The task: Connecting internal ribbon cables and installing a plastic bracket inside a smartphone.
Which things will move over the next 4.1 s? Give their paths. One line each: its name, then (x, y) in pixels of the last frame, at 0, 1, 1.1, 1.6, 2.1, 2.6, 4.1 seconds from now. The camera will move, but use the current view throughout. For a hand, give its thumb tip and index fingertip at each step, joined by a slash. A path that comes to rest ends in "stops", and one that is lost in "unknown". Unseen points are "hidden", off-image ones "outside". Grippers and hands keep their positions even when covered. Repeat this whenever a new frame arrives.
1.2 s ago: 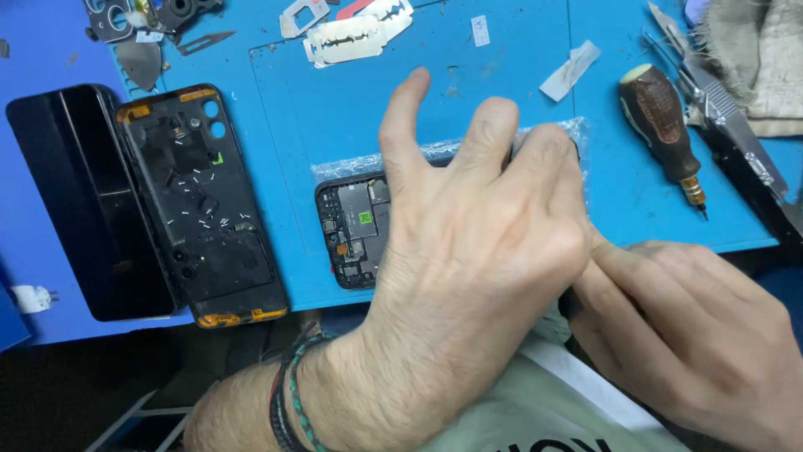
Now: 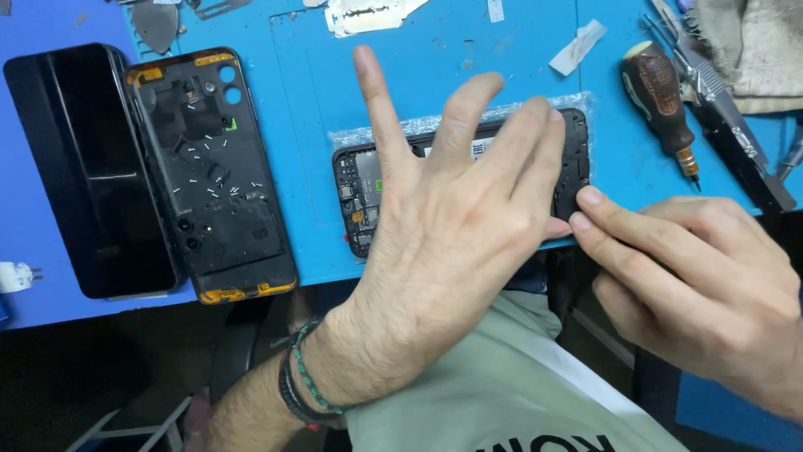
black plastic phone bracket: (571, 163) (576, 173) (576, 174) (573, 165) (597, 169) (597, 176) (576, 175)
left hand: (567, 230)/(543, 109) (549, 161)/(567, 126) (561, 183)/(557, 136) (561, 143)/(561, 129) (589, 179)/(588, 160) (557, 179)/(563, 161) (580, 189)/(593, 159)
right hand: (603, 267)/(577, 221) (614, 212)/(590, 193) (618, 207)/(591, 190) (619, 205)/(585, 193) (593, 259)/(581, 222) (597, 265)/(587, 225) (605, 248)/(588, 192)

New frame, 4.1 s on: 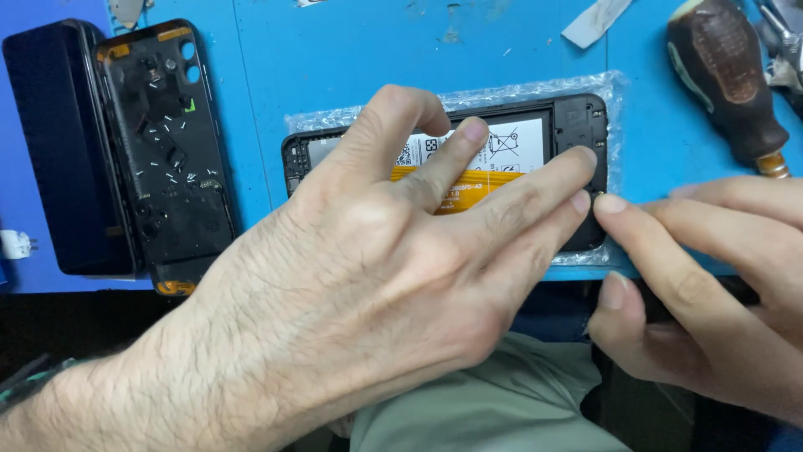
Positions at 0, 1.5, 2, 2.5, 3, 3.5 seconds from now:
black plastic phone bracket: (580, 172) (593, 168) (576, 171) (561, 155) (571, 167) (563, 175)
left hand: (566, 189)/(596, 147) (518, 252)/(582, 200) (518, 268)/(560, 197) (488, 165)/(520, 157) (453, 175)/(484, 129) (465, 165)/(490, 157)
right hand: (625, 278)/(606, 199) (673, 267)/(616, 170) (665, 232)/(604, 142) (630, 219)/(599, 149) (637, 241)/(577, 171) (624, 264)/(570, 197)

